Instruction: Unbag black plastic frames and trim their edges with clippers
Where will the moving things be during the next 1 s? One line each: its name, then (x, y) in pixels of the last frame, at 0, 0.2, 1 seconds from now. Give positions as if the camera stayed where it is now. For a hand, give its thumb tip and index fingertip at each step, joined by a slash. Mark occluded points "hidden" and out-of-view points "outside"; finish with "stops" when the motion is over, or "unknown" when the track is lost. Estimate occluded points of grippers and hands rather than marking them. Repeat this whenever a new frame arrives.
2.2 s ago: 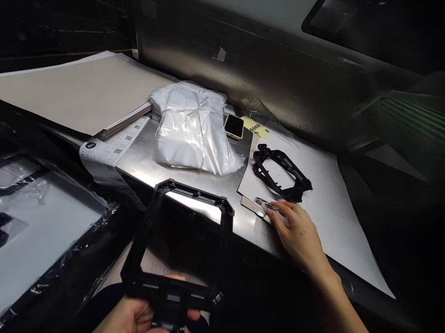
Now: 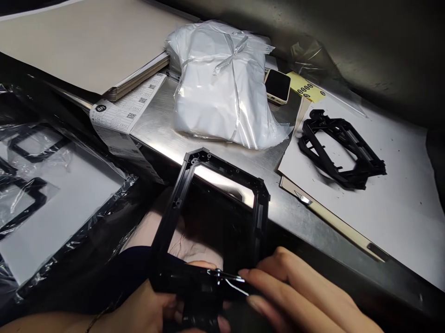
left hand: outside/(227, 286) outside/(225, 285) (207, 305)/(208, 260)

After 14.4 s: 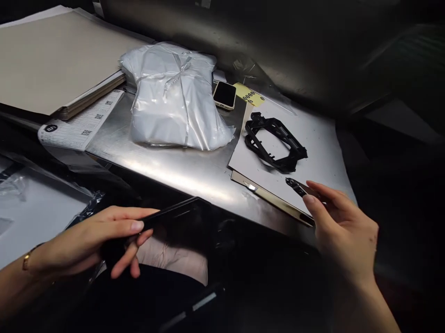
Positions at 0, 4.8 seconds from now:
black plastic frame: (170, 252) (171, 261)
metal nail clippers: (300, 190) (281, 190)
cream-handled craft knife: (280, 203) (265, 208)
left hand: (154, 221)/(160, 237) (161, 251)/(165, 263)
right hand: (306, 194)/(303, 183) (259, 217)/(253, 202)

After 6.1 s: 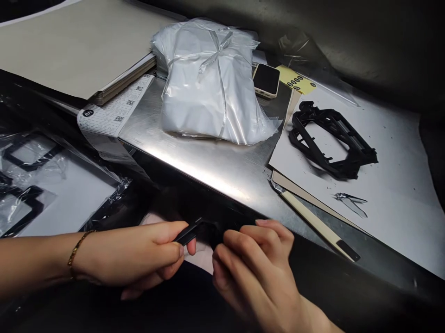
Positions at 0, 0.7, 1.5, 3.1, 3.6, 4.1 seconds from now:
black plastic frame: (198, 248) (198, 251) (189, 256) (139, 225) (164, 271) (150, 253)
clear plastic bag: hidden hidden hidden (237, 170) (220, 212) (190, 245)
left hand: (184, 247)/(191, 253) (188, 252)/(180, 270) (180, 237)/(185, 247) (160, 210)/(176, 221) (174, 266)/(163, 269) (145, 234)/(144, 231)
right hand: (222, 249)/(220, 255) (213, 238)/(210, 247) (234, 281)/(226, 270) (260, 163)/(252, 182) (164, 285)/(171, 280) (229, 240)/(230, 250)

